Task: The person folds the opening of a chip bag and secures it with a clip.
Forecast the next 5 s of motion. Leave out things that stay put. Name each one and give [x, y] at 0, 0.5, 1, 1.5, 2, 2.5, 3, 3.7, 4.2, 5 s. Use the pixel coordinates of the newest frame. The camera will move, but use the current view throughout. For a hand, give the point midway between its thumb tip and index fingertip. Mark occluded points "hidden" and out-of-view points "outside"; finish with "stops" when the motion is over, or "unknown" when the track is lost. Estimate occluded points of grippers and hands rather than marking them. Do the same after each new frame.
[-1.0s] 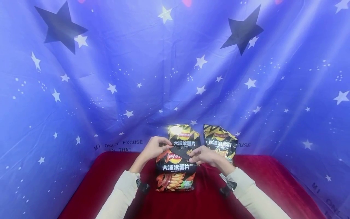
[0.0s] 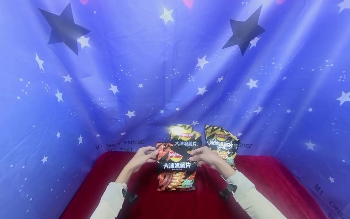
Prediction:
red and black chip bag with a black clip: [177, 168] [177, 168] [178, 168] [172, 163] [158, 157] [139, 162] [128, 171] [120, 181] [121, 183] [123, 184]
left hand: [163, 152] [163, 156] [163, 156] [159, 149] [145, 143] [129, 146] [118, 154] [114, 163] [116, 166] [117, 170]
right hand: [194, 158] [194, 158] [196, 159] [191, 154] [177, 148] [160, 154] [149, 163] [143, 172] [145, 175] [147, 176]

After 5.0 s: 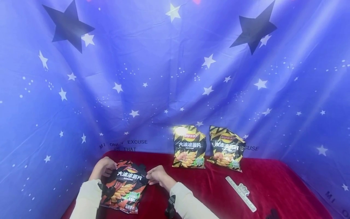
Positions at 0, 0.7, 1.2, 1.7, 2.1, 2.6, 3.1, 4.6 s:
left hand: [120, 169] [120, 167] [127, 157] [149, 134] [167, 123] [173, 126] [176, 137] [179, 144]
right hand: [150, 177] [151, 176] [155, 162] [171, 134] [193, 119] [213, 124] [213, 135] [207, 146]

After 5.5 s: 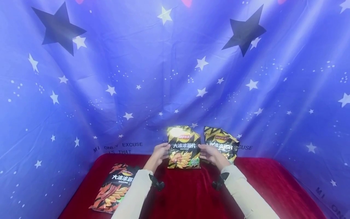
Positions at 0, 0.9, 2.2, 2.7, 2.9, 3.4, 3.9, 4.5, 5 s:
yellow and black chip bag: [184, 147] [180, 151] [177, 172] stops
left hand: [174, 145] [169, 148] [167, 168] [167, 168] [167, 168] [165, 167] [165, 164] [169, 142] [184, 146]
right hand: [201, 147] [201, 150] [200, 169] [199, 171] [199, 171] [199, 171] [198, 168] [191, 157] [188, 154]

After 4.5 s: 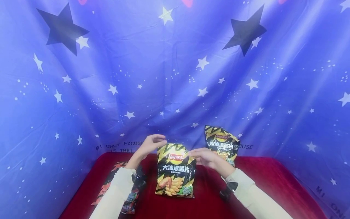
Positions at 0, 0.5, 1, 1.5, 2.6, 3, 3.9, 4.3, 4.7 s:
left hand: [171, 141] [185, 145] [187, 151] [189, 152] [187, 153] [185, 151] [183, 149] stops
right hand: [192, 155] [189, 153] [188, 154] [189, 154] [190, 157] [193, 159] [197, 163] stops

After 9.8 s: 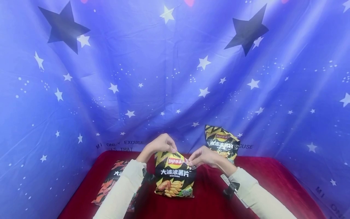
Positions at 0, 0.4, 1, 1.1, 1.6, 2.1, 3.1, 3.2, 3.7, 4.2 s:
right hand: [194, 165] [194, 164] [194, 165] [194, 165] [194, 164] [194, 164] [195, 163] [195, 163] [200, 155] [216, 152]

